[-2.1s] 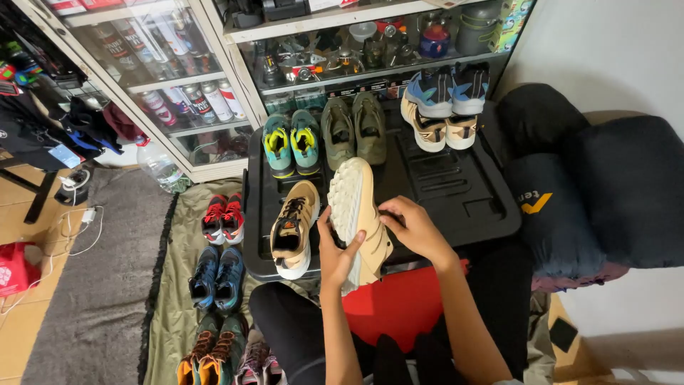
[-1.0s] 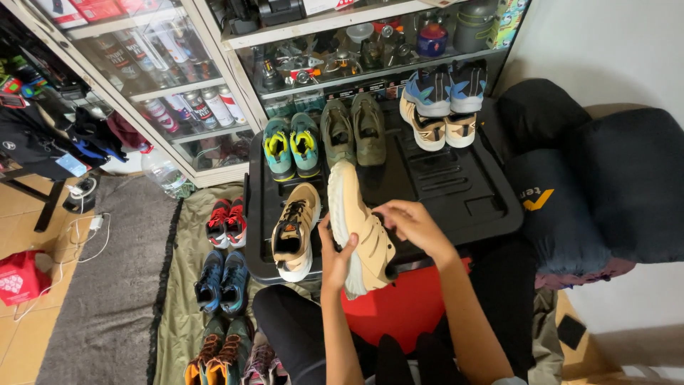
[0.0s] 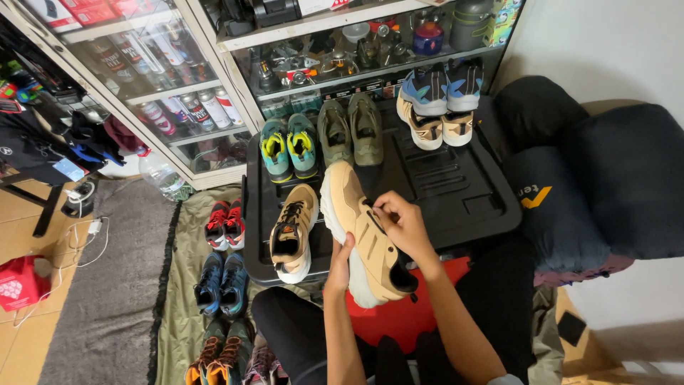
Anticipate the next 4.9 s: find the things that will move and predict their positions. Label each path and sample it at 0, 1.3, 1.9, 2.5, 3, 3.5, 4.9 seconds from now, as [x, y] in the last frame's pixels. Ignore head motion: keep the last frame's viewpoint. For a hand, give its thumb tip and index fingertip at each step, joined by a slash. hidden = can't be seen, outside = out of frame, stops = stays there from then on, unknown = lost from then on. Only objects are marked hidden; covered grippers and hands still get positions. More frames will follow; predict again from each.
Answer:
beige sneaker with white sole: [363, 234] [358, 228] [357, 228] [339, 234] [349, 236] [360, 247] [384, 245]
left hand: [353, 229]/[338, 224] [361, 232]/[329, 213] [364, 231]/[328, 213] [335, 230]/[313, 222] [321, 237]/[333, 232] [329, 237]/[345, 233] [369, 229]/[368, 228]
right hand: [375, 211]/[373, 209] [375, 218]/[376, 213] [383, 216]/[380, 223] [383, 211]/[383, 207] [370, 216]/[367, 198] [378, 205]/[380, 198] [375, 200]/[387, 190]

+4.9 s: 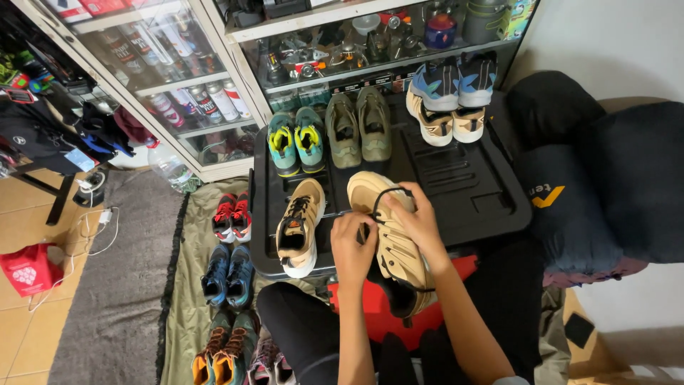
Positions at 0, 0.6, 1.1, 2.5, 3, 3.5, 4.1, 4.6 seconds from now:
beige sneaker with white sole: [391, 242] [391, 239] [397, 239] [416, 239] [416, 236] [407, 240] [413, 233] [403, 239]
black shoelace: [376, 212] [375, 214] [378, 216] [389, 221] [389, 215] [382, 217] [387, 210] [378, 216]
left hand: [376, 225]/[375, 224] [373, 229]/[373, 225] [373, 232]/[374, 226] [383, 232]/[385, 238] [352, 224]/[361, 237] [383, 226]/[379, 238] [338, 223]/[339, 227] [383, 229]/[377, 230]
right hand: [383, 196]/[395, 185] [379, 203]/[388, 189] [380, 224]/[399, 196] [394, 227]/[402, 194] [395, 219]/[407, 189] [383, 224]/[395, 190] [396, 216]/[409, 186] [385, 220]/[395, 192]

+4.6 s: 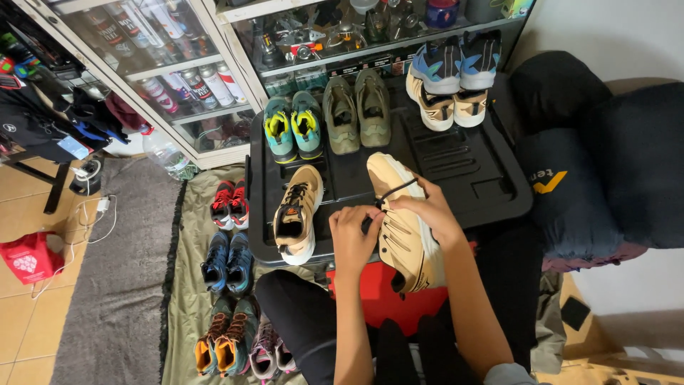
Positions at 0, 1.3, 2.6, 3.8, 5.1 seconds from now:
beige sneaker with white sole: [406, 225] [401, 222] [400, 227] [390, 216] [393, 227]
left hand: [386, 215]/[379, 216] [378, 215]/[372, 216] [378, 220]/[374, 221] [376, 225]/[369, 220] [383, 225]/[380, 225]
right hand: [388, 206]/[398, 177] [380, 205]/[395, 174] [375, 214]/[388, 183] [375, 216]/[386, 173] [394, 219]/[397, 197]

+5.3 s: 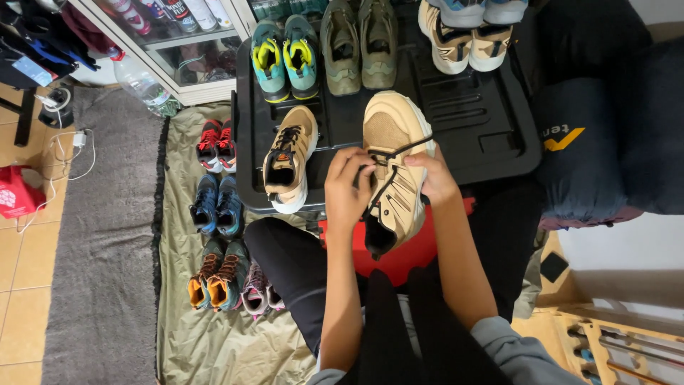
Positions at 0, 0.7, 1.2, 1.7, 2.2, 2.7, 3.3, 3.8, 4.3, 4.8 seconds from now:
beige sneaker with white sole: [397, 171] [407, 161] [404, 160] [394, 165] [407, 162] [417, 157] [416, 152] [393, 165] [356, 164] [346, 167]
black shoelace: [385, 156] [388, 147] [381, 147] [373, 155] [388, 149] [398, 143] [401, 130] [387, 137] [377, 175] [373, 172]
left hand: [376, 162]/[374, 166] [400, 170]/[391, 160] [352, 158]/[353, 162] [376, 182]/[372, 166] [367, 174]/[357, 167] [376, 175]/[373, 153] [367, 177]/[363, 185] [357, 168]/[378, 170] [352, 167]/[346, 169] [350, 164]/[328, 174]
right hand: [403, 162]/[405, 137] [395, 158]/[410, 133] [392, 157]/[408, 135] [377, 166]/[391, 119] [394, 160]/[411, 118] [411, 154]/[427, 136] [422, 139]/[434, 124] [402, 132]/[414, 123] [408, 194]/[420, 200] [385, 197]/[390, 177]

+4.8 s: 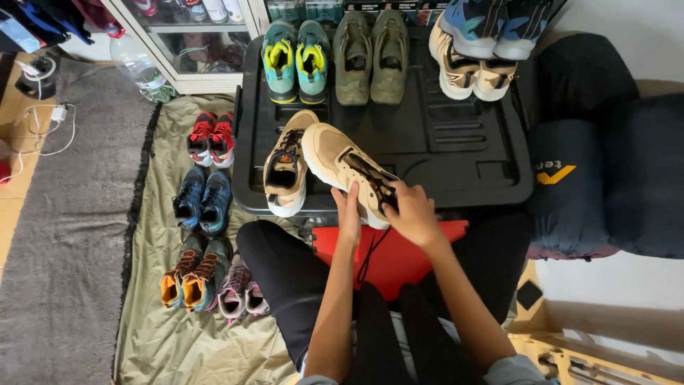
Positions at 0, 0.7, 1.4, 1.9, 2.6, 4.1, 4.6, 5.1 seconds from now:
black shoelace: [376, 182] [378, 168] [459, 142] [443, 146] [349, 151] [361, 163] [365, 157] [366, 150]
left hand: [358, 171]/[331, 178] [348, 177]/[334, 179] [351, 174]/[333, 176] [350, 174]/[334, 176] [334, 173]/[312, 173] [332, 183]/[327, 171] [349, 184]/[333, 168] [351, 177]/[325, 163]
right hand: [385, 208]/[392, 188] [433, 183]/[429, 190] [591, 118]/[579, 125] [568, 118]/[566, 122] [355, 149]/[348, 142] [363, 159]/[361, 170] [364, 155]/[370, 158] [366, 155]/[370, 140]

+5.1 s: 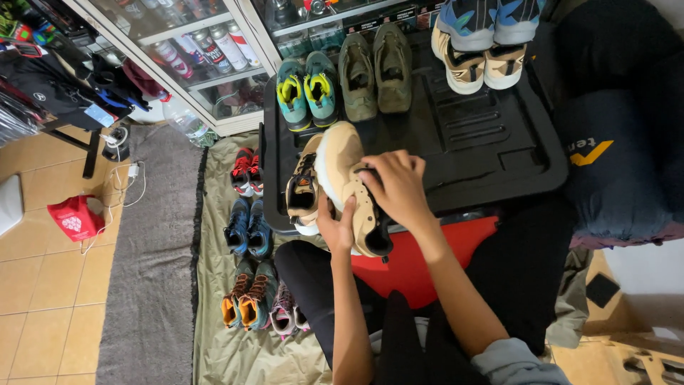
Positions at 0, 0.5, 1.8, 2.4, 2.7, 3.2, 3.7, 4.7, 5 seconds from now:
beige sneaker with white sole: [352, 189] [358, 187] [361, 189] [359, 192] [361, 193] [361, 192] [364, 192] [367, 196] [355, 191]
black shoelace: [360, 171] [368, 168] [371, 172] [371, 176] [373, 175] [377, 173] [395, 170] [387, 178] [372, 177]
left hand: [357, 197]/[334, 186] [356, 197]/[345, 185] [366, 198]/[347, 185] [366, 201]/[344, 186] [363, 202]/[344, 188] [366, 201]/[346, 188] [369, 201]/[349, 188] [375, 204]/[349, 189] [357, 197]/[342, 188]
right hand: [362, 176]/[363, 161] [381, 158]/[375, 161] [371, 173]/[374, 173] [363, 181]/[366, 170] [374, 173]/[379, 176] [386, 172]/[385, 171] [399, 162]/[401, 171] [378, 182]/[380, 177] [384, 172]/[374, 173]

